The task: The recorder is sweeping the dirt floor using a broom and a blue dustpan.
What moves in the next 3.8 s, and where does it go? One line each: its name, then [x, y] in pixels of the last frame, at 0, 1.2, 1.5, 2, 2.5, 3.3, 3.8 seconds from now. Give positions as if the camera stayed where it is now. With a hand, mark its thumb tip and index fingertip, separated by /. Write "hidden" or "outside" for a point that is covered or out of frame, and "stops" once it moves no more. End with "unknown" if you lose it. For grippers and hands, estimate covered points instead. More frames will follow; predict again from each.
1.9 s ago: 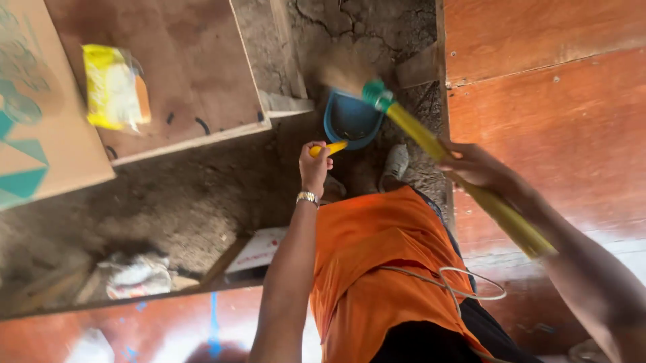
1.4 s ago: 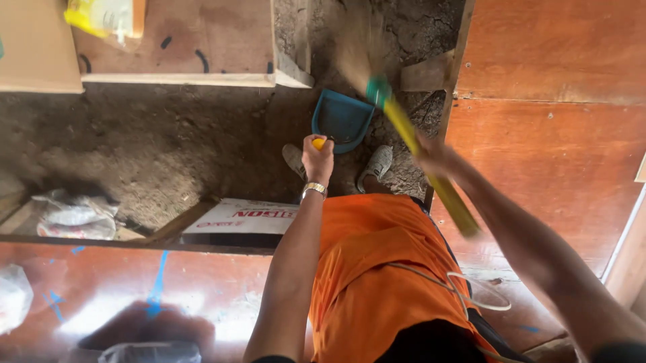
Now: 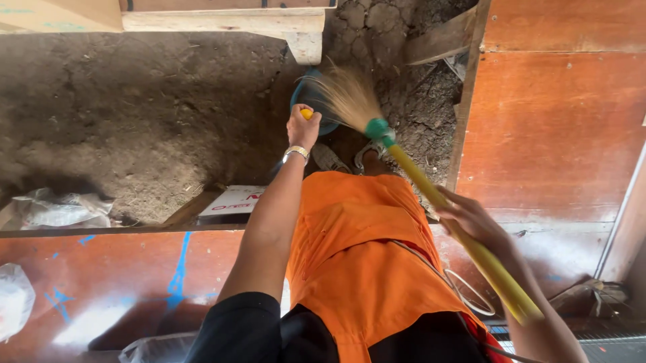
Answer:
stick broom with yellow handle: [412, 169] [407, 177] [429, 148] [476, 133] outside outside outside
blue dustpan with yellow handle: [313, 99] [305, 105] [314, 110] [348, 89] outside outside outside
left hand: [318, 116]/[311, 111] [307, 128]/[302, 124] [307, 131]/[301, 126] [342, 110]/[336, 105] [385, 11]/[373, 13] outside outside
right hand: [439, 213]/[436, 187] [436, 222]/[432, 198] [432, 190]/[442, 169] [489, 187]/[492, 161] outside outside outside

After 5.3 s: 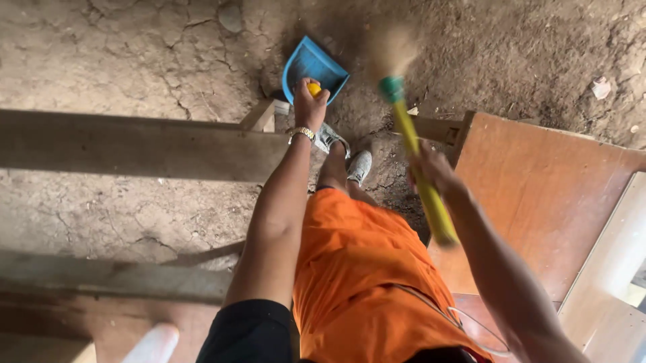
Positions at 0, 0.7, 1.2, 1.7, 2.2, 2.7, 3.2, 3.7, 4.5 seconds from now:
stick broom with yellow handle: [406, 126] [391, 85] outside outside outside outside outside outside outside
blue dustpan with yellow handle: [314, 73] [297, 42] outside outside outside outside outside outside outside
left hand: [325, 88]/[316, 81] [311, 60]/[299, 58] [240, 22]/[233, 22] outside outside outside outside outside [50, 22]/[61, 30]
right hand: [421, 144]/[407, 154] [422, 112]/[417, 106] outside outside outside outside outside outside outside

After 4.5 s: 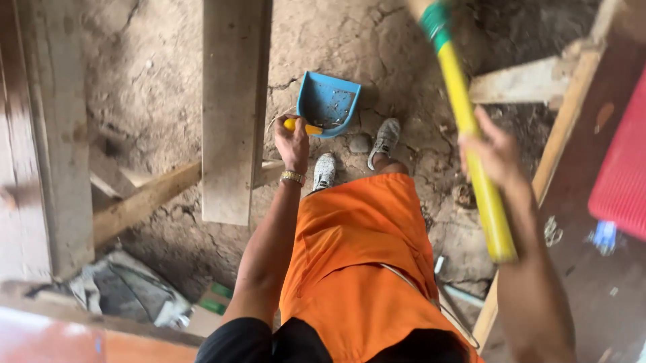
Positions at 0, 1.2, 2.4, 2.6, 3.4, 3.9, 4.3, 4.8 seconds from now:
stick broom with yellow handle: [454, 81] [409, 111] [441, 89] [448, 147] [393, 175] [372, 154] [439, 119] outside
blue dustpan with yellow handle: [328, 105] [305, 120] [327, 155] [333, 158] [325, 204] [322, 201] [322, 175] outside
left hand: [299, 118]/[297, 118] [297, 143]/[292, 147] [313, 179]/[310, 181] [321, 180]/[317, 183] [313, 225]/[313, 228] [310, 225]/[309, 227] [320, 215]/[316, 216] [358, 48]/[344, 43]
right hand: [461, 140]/[477, 104] [458, 133]/[440, 103] [484, 134]/[479, 96] [497, 174]/[481, 142] [448, 187]/[412, 162] [430, 180]/[410, 145] [525, 133]/[504, 123] outside

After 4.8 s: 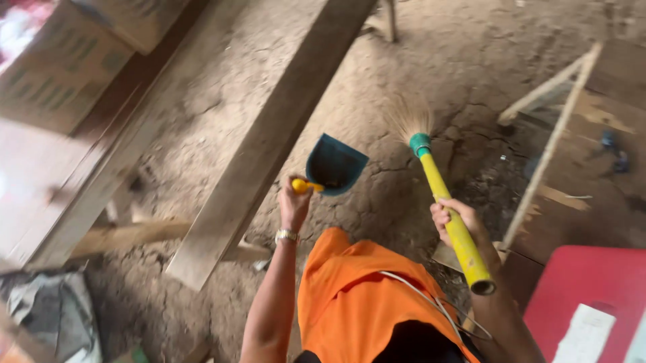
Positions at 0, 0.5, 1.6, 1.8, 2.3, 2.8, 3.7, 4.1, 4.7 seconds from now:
stick broom with yellow handle: [432, 174] [444, 61] [451, 60] [453, 43] [390, 98] [403, 133] [554, 11] outside outside
blue dustpan with yellow handle: [334, 165] [358, 76] [354, 66] [355, 85] [324, 147] [306, 170] [445, 21] outside outside
left hand: [314, 189]/[307, 183] [342, 93]/[333, 92] [350, 85]/[343, 84] [354, 119]/[345, 117] [316, 176]/[310, 178] [304, 186]/[298, 188] [428, 20]/[419, 13] outside outside
right hand: [443, 199]/[437, 200] [445, 102]/[449, 90] [500, 68]/[492, 71] [488, 60]/[481, 56] [416, 115]/[414, 102] [454, 147]/[443, 133] [556, 32]/[558, 43] unknown

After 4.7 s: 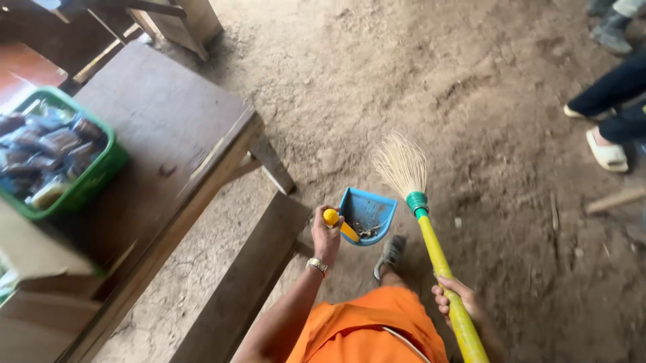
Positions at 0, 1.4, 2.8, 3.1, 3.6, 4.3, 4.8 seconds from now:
stick broom with yellow handle: [429, 237] outside outside outside outside outside outside
blue dustpan with yellow handle: [364, 217] outside outside outside outside outside outside
left hand: [342, 216]/[332, 208] [245, 6]/[237, 3] outside outside outside outside outside
right hand: [443, 276]/[437, 277] outside outside outside outside outside outside

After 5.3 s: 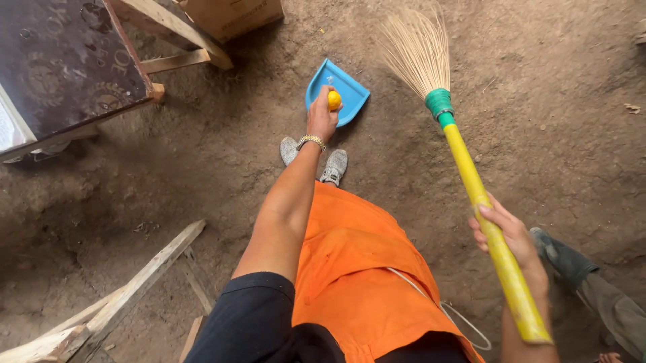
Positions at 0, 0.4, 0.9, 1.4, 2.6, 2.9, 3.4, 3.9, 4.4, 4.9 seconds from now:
stick broom with yellow handle: [459, 152] [467, 138] [434, 89] [440, 64] outside outside outside outside outside outside
blue dustpan with yellow handle: [337, 93] [342, 48] outside outside outside outside outside outside outside outside
left hand: [342, 106]/[334, 93] [300, 67]/[285, 57] [177, 129]/[183, 123] [188, 90]/[182, 88] outside outside outside outside outside outside
right hand: [485, 210]/[477, 192] [473, 170]/[469, 171] [456, 120]/[446, 126] [466, 97]/[454, 106] outside outside outside outside outside outside

